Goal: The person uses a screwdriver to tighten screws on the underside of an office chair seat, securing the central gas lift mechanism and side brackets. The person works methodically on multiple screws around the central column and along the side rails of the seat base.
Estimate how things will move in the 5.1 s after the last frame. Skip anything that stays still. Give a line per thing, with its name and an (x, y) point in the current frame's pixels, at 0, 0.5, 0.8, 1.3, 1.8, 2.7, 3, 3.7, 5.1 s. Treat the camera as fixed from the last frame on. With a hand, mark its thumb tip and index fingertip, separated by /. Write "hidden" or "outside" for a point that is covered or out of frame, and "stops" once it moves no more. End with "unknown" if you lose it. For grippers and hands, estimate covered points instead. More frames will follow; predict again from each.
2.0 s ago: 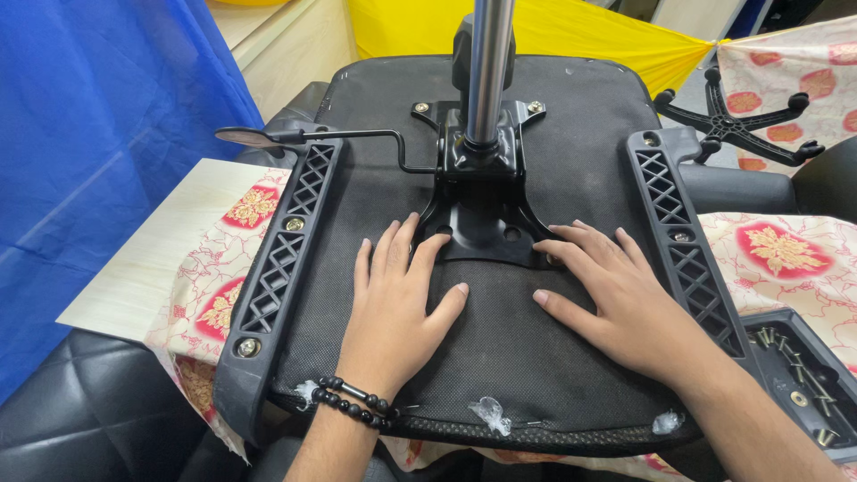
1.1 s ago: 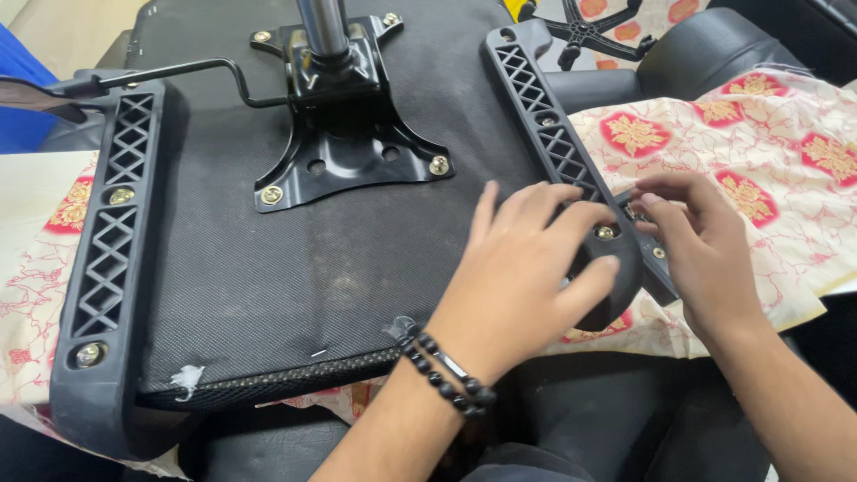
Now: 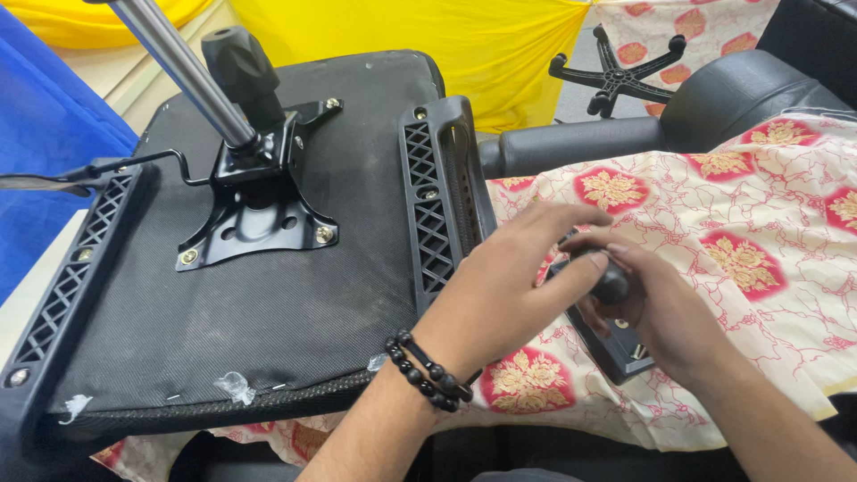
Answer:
long black-handled screwdriver: (603, 277) (493, 203) (306, 190) (220, 192) (296, 112) (351, 77) (331, 80) (323, 82) (268, 71)
left hand: (593, 271)/(593, 221) (489, 259)/(464, 176) (321, 218)/(256, 162) (24, 153)/(55, 124) (302, 238)/(301, 220) (321, 225)/(326, 214) (315, 218)/(326, 211) (320, 213)/(328, 208) (319, 200)/(318, 200)
right hand: (622, 255)/(579, 252) (497, 228)/(478, 166) (348, 225)/(327, 140) (296, 223)/(318, 209) (299, 183)/(322, 188) (324, 136)/(337, 135) (309, 137)/(322, 138) (305, 138)/(312, 140) (268, 51)/(272, 55)

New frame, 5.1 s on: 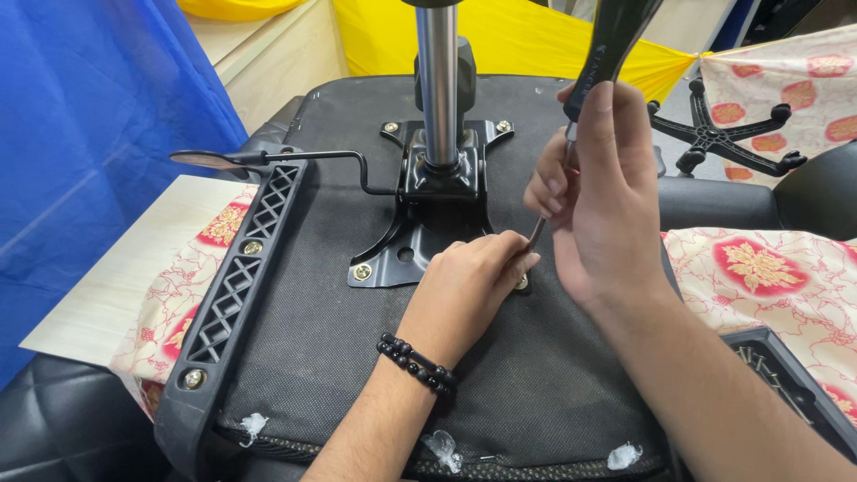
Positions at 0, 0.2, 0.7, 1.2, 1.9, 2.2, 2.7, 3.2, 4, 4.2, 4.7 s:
long black-handled screwdriver: (576, 118) (565, 117) (556, 124) (574, 106) (554, 123) (577, 106) (553, 132) (559, 122) (571, 135) (561, 134) (551, 140)
left hand: (538, 258)/(521, 254) (537, 258)/(525, 252) (537, 260)/(522, 255) (538, 258)/(524, 258) (540, 265)/(524, 260) (541, 264)/(521, 267) (541, 270)/(525, 267) (536, 281)/(526, 268) stops
right hand: (607, 99)/(576, 98) (603, 89)/(559, 103) (598, 83)/(526, 114) (525, 55)/(563, 109) (569, 60)/(540, 100) (578, 59)/(537, 115) (600, 67)/(537, 99) (623, 35)/(549, 116) (628, 54)/(560, 119) (629, 57)/(543, 90) (610, 71)/(529, 134)

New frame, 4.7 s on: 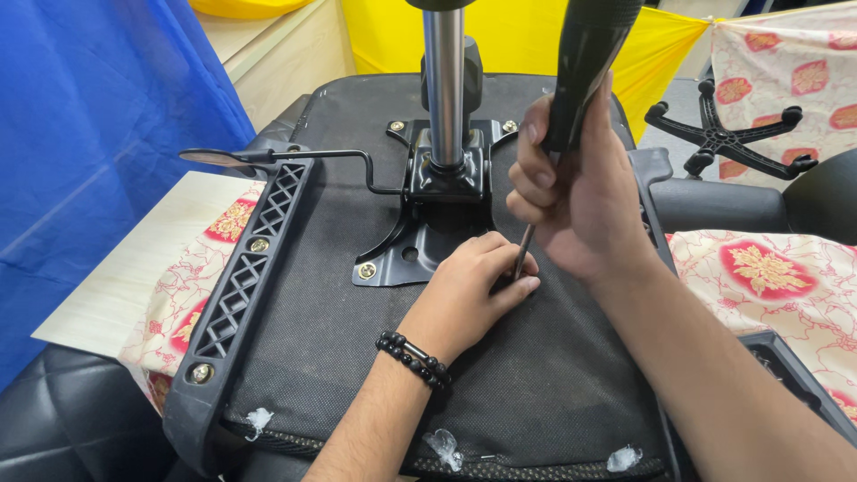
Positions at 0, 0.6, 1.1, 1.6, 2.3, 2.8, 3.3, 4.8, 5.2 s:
long black-handled screwdriver: (560, 145) (620, 104) (596, 129) (596, 132) (582, 137) (576, 134) (570, 124) (563, 113) (582, 99)
brass-coloured screw: (525, 274) (524, 276) (520, 277) (526, 284) (529, 287) (528, 284) (522, 281) (529, 290) (532, 294)
left hand: (538, 285)/(528, 273) (528, 289)/(521, 272) (529, 289)/(521, 271) (542, 262)/(534, 252) (541, 265)/(544, 249) (543, 264)/(538, 250) (540, 260)/(526, 253) (550, 243)/(540, 240) (562, 247)/(530, 249)
right hand: (620, 76)/(538, 137) (712, 47)/(608, 87) (676, 82)/(589, 107) (668, 57)/(578, 131) (650, 61)/(573, 102) (640, 57)/(551, 103) (643, 48)/(555, 126) (516, 100)/(527, 103) (525, 78)/(573, 110)

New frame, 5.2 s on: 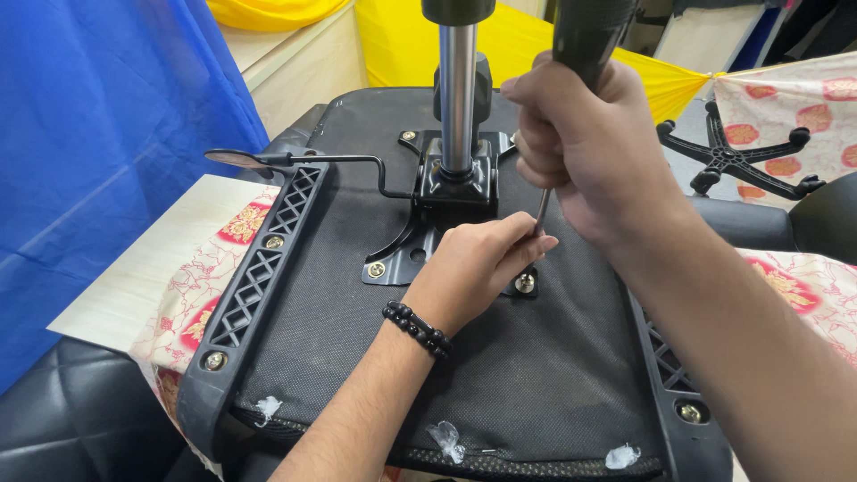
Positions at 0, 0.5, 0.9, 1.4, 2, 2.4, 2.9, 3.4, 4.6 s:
long black-handled screwdriver: (569, 107) (555, 133) (582, 94) (572, 123) (568, 126) (563, 145) (555, 140) (550, 134) (569, 138)
brass-coloured screw: (525, 283) (527, 280) (533, 287) (535, 280) (545, 284) (548, 289) (547, 287) (534, 277) (524, 286)
left hand: (554, 245)/(526, 247) (552, 238)/(514, 246) (561, 243)/(517, 251) (543, 247)/(538, 234) (547, 260)/(531, 253) (553, 264)/(525, 260) (538, 272)/(522, 267) (536, 286)/(532, 264) (543, 257)/(526, 248)
right hand: (519, 89)/(562, 117) (543, 85)/(547, 85) (534, 69)/(573, 109) (596, 35)/(578, 55) (592, 75)/(562, 98) (610, 75)/(544, 123) (578, 94)/(530, 111) (593, 78)/(524, 117) (614, 77)/(550, 125)

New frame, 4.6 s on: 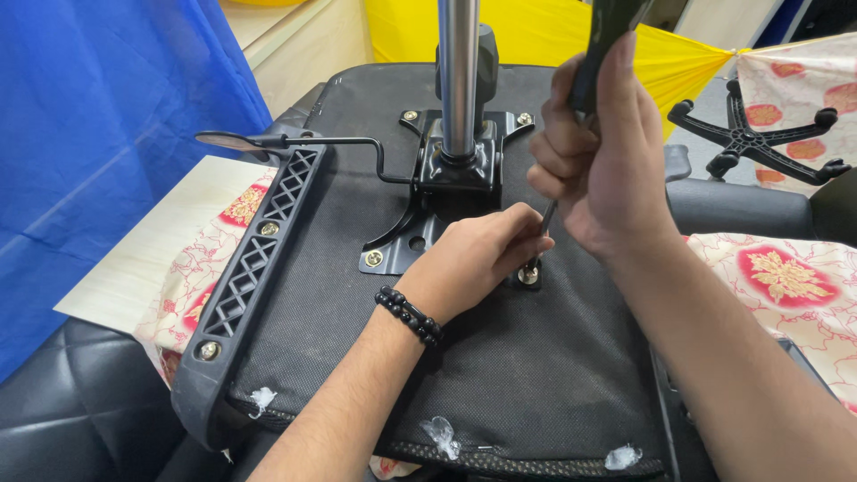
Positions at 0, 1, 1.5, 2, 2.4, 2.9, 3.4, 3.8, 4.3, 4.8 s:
long black-handled screwdriver: (583, 114) (551, 118) (556, 136) (529, 141) (526, 120) (555, 116) (588, 115) (568, 112) (559, 117) (544, 114)
left hand: (550, 244)/(532, 234) (548, 243)/(525, 239) (557, 250)/(529, 252) (549, 249)/(528, 245) (542, 282)/(534, 258) (531, 280)/(523, 263) (534, 280)/(527, 262) stops
right hand: (637, 43)/(562, 100) (637, 62)/(550, 97) (632, 48)/(551, 142) (602, 65)/(526, 125) (612, 71)/(537, 88) (667, 62)/(576, 94) (696, 68)/(600, 100) (663, 43)/(581, 119) (641, 54)/(570, 115) (640, 42)/(559, 105)

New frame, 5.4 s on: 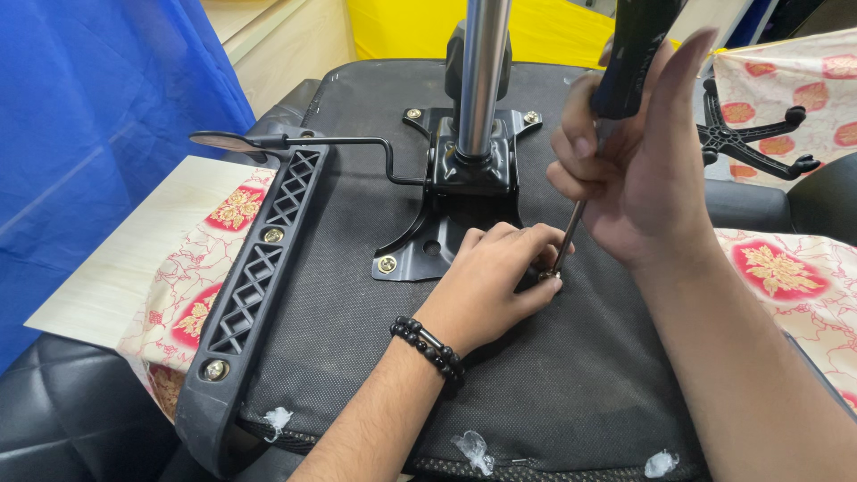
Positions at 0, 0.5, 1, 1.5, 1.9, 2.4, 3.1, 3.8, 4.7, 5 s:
long black-handled screwdriver: (611, 118) (667, 99) (807, 229) (753, 283) (723, 313) (689, 346) stops
brass-coloured screw: (549, 274) (550, 273) (549, 276) (558, 276) (556, 269) (618, 276) (724, 286) (765, 392) hidden hidden
small metal washer: hidden hidden hidden hidden hidden hidden (541, 306) hidden (527, 302) (561, 315)
left hand: (562, 284)/(562, 250) (563, 285)/(561, 256) (565, 292)/(568, 264) (563, 288)/(575, 271) (572, 275)/(569, 263) (577, 284)/(560, 279) (723, 274)/(693, 258) (548, 321)/(524, 283) (494, 297)/(482, 284) (514, 303)/(508, 295)
right hand: (695, 35)/(596, 78) (766, 14)/(667, 64) (825, 193)/(795, 203) (664, 315)/(653, 310) (667, 331)/(672, 310) (751, 249)/(736, 240) (732, 310)/(705, 284) (775, 402)/(774, 396) (818, 398)/(806, 387) (812, 390)/(798, 383)

